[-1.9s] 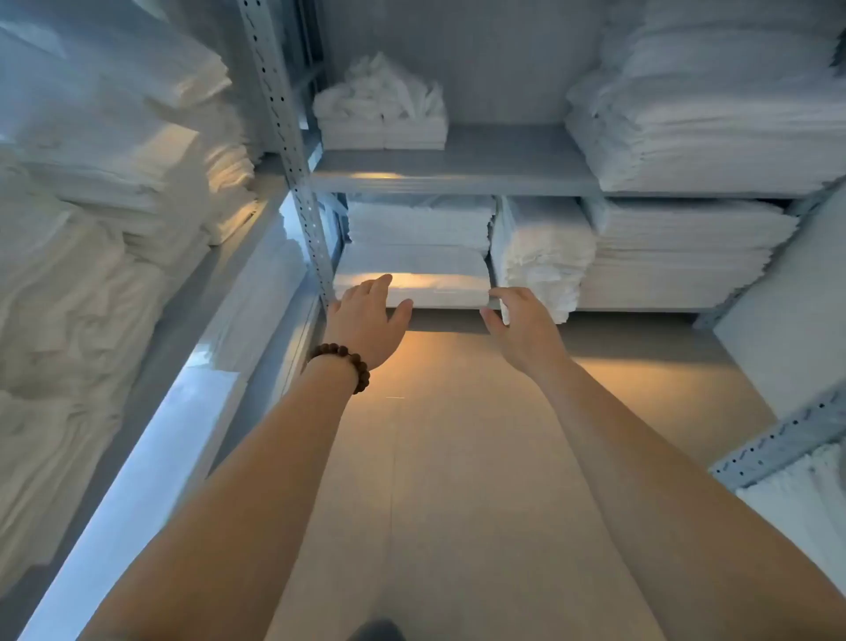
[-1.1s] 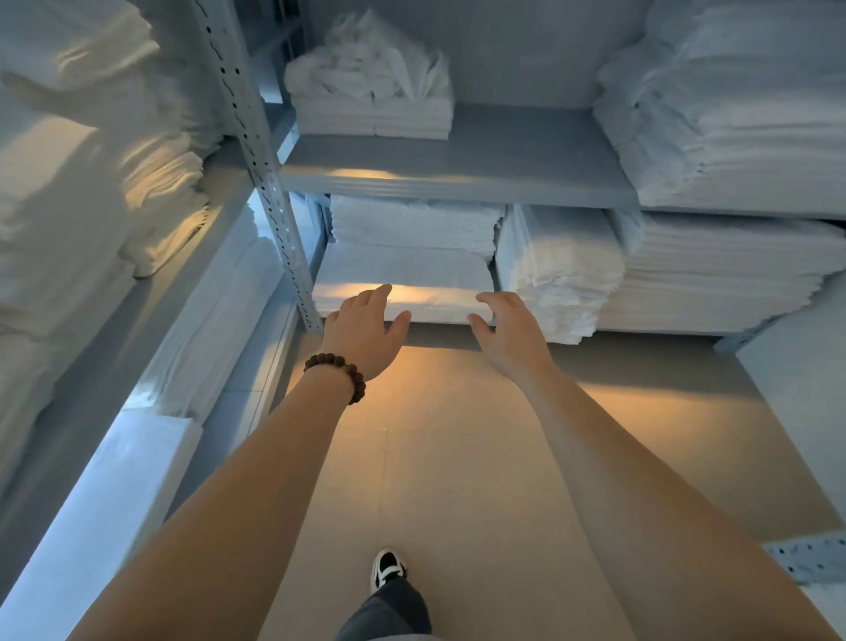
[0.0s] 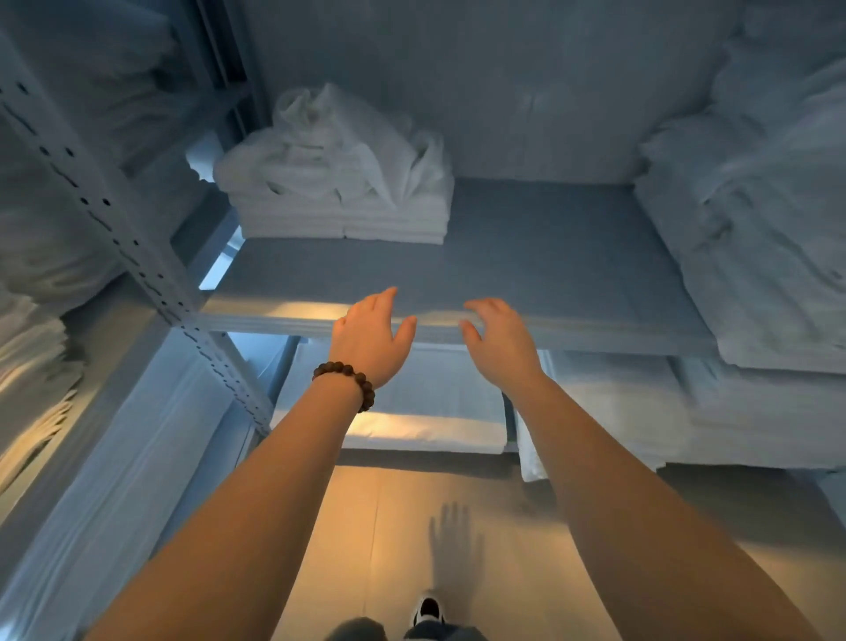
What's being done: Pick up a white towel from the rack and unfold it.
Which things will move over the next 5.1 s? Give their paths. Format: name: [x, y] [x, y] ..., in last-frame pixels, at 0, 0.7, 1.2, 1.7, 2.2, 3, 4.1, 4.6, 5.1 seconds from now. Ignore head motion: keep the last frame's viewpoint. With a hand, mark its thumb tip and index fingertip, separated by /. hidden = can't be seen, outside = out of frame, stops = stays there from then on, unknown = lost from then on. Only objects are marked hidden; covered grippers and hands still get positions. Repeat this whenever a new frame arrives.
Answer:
bunch of crumpled white towels: [337, 152] [337, 152] [337, 152] [337, 152] [333, 157] [314, 136] [331, 260] [360, 244] [360, 244]
left hand: [411, 313]/[393, 286] [390, 239]/[376, 222] [351, 190]/[340, 175] [308, 142]/[270, 114] [327, 160]/[301, 134] [283, 135]/[278, 144] [309, 257]/[304, 253] [319, 219]/[292, 187] [285, 186]/[297, 180]
right hand: [465, 320]/[467, 304] [433, 246]/[439, 238] [390, 199]/[396, 191] [394, 138]/[418, 110] [365, 170]/[382, 129] [365, 148]/[372, 135] [384, 257]/[386, 244] [344, 207]/[364, 186] [348, 214]/[350, 214]

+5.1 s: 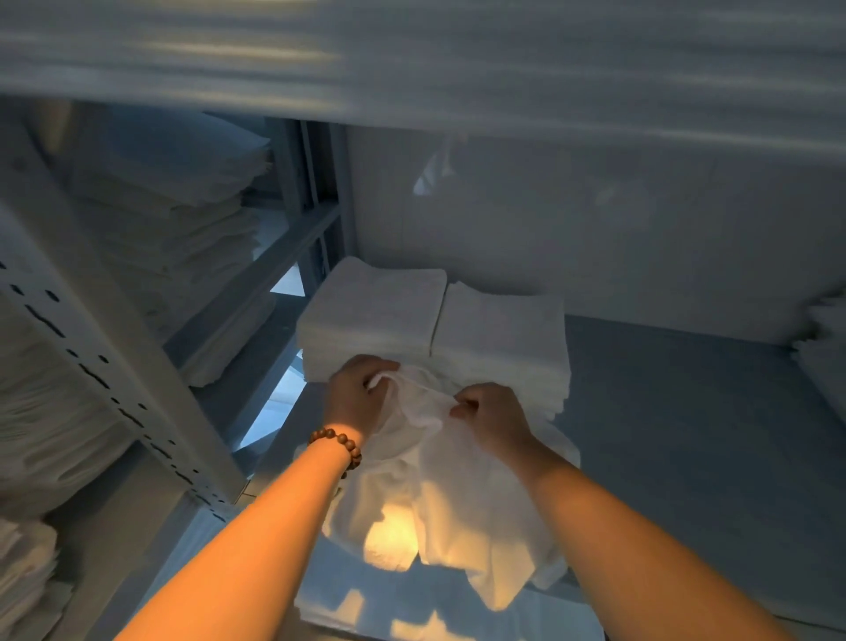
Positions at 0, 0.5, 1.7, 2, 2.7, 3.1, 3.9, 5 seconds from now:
white towel with label: [449, 449] [600, 373] [841, 545] [842, 536] outside outside outside outside
left hand: [378, 375]/[394, 368] [514, 281]/[541, 263] [756, 452]/[748, 451] [784, 416]/[782, 420] outside outside [810, 424]/[781, 433] outside
right hand: [452, 409]/[453, 406] [633, 301]/[629, 296] [781, 457]/[768, 417] [808, 414]/[798, 416] outside outside outside outside

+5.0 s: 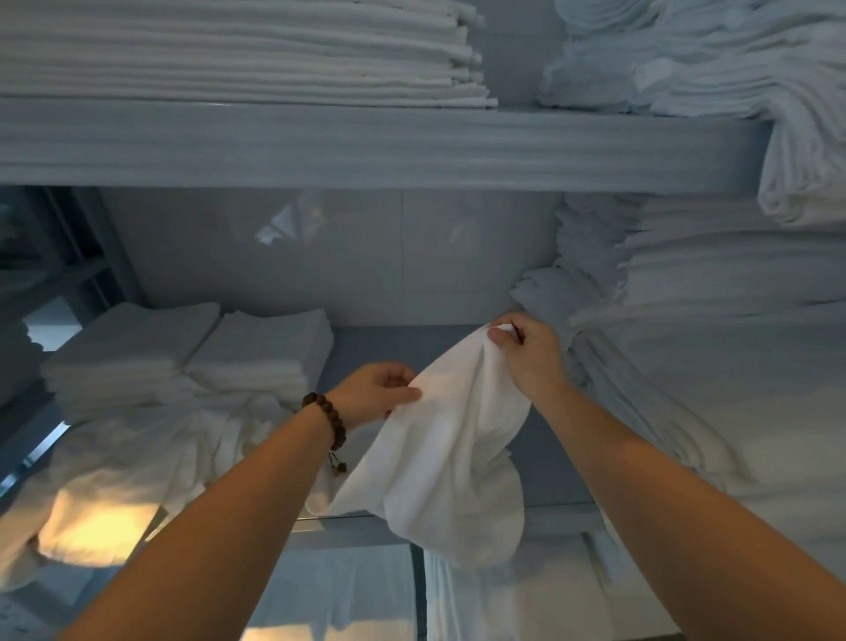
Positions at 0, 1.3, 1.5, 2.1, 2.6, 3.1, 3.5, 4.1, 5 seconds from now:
white towel with label: [447, 449] [435, 425] [436, 430] [448, 431] [446, 462] [448, 469] [427, 449] [392, 451] [503, 604]
left hand: [423, 392]/[421, 396] [378, 374]/[368, 376] [350, 403]/[343, 401] [281, 405]/[264, 417] [414, 333]/[412, 324] [426, 323]/[429, 318] [424, 304]/[427, 292] [395, 267]/[375, 258] [518, 422]/[494, 425]
right hand: [492, 331]/[489, 333] [481, 324]/[480, 330] [499, 332]/[498, 337] [550, 335]/[549, 338] [472, 317]/[477, 319] [430, 327]/[429, 329] [437, 295]/[435, 286] [391, 282]/[404, 271] [510, 339]/[514, 342]

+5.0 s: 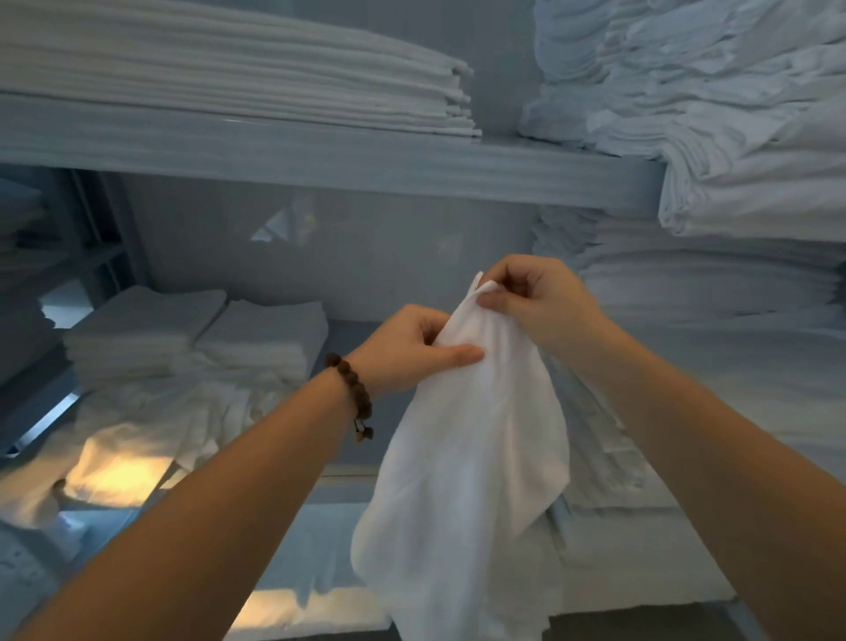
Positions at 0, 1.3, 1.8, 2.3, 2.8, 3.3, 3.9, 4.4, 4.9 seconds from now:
white towel with label: [465, 469] [395, 473] [406, 479] [412, 452] [420, 446] [421, 434] [400, 429] [396, 439] [405, 437]
left hand: [481, 352]/[466, 359] [357, 463]/[349, 463] [333, 506]/[324, 496] [296, 467]/[270, 490] [293, 498]/[273, 506] [298, 515]/[294, 507] [308, 501]/[291, 505] [393, 417]/[390, 400] [407, 409]/[390, 417]
right hand: [479, 297]/[480, 296] [444, 309]/[453, 311] [483, 308]/[489, 309] [503, 290]/[512, 292] [493, 288]/[501, 291] [466, 270]/[474, 274] [445, 260]/[449, 260] [443, 296]/[437, 292] [447, 285]/[450, 282]

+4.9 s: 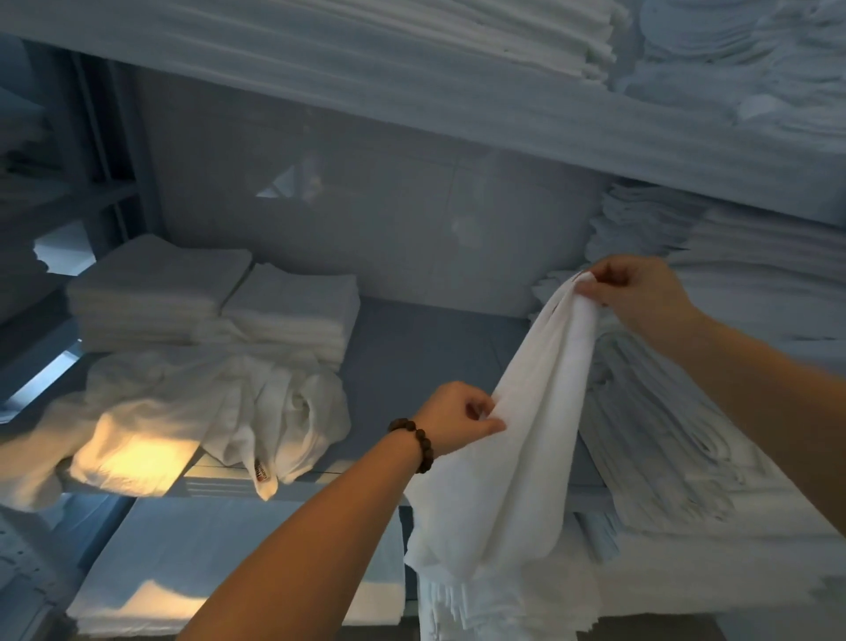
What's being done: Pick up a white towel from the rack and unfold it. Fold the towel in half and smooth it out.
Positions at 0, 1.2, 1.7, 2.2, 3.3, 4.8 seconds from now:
white towel with label: [509, 456] [488, 469] [491, 467] [504, 479] [564, 622] [510, 519]
left hand: [505, 421]/[483, 428] [335, 424]/[336, 429] [332, 359]/[333, 360] [355, 350]/[358, 340] [553, 444]/[542, 444] [425, 409]/[419, 397]
right hand: [577, 284]/[579, 280] [665, 329]/[667, 325] [675, 359]/[679, 360] [690, 405]/[684, 403] [557, 450]/[564, 443] [600, 431]/[594, 424]

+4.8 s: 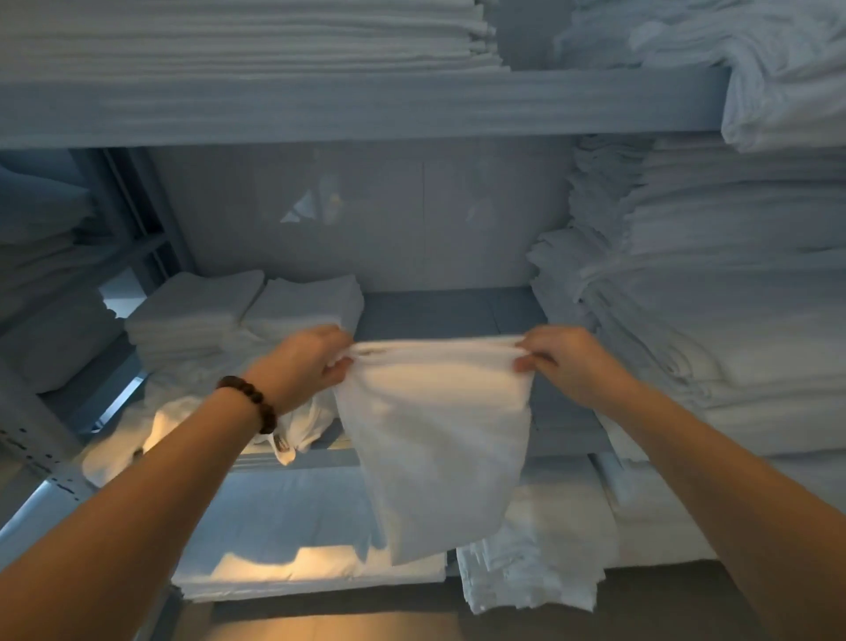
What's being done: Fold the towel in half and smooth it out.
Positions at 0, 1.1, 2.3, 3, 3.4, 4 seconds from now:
white towel with label: [436, 436] [433, 386] [462, 396] [456, 396] [455, 395] [448, 380]
left hand: [353, 357]/[351, 350] [364, 316]/[370, 310] [418, 311]/[409, 308] [450, 341]/[445, 326] [450, 355]/[450, 339] [450, 390]/[450, 368]
right hand: [511, 356]/[512, 352] [511, 327]/[512, 305] [491, 305]/[496, 299] [455, 339]/[459, 325] [458, 349]/[457, 335] [454, 387]/[456, 368]

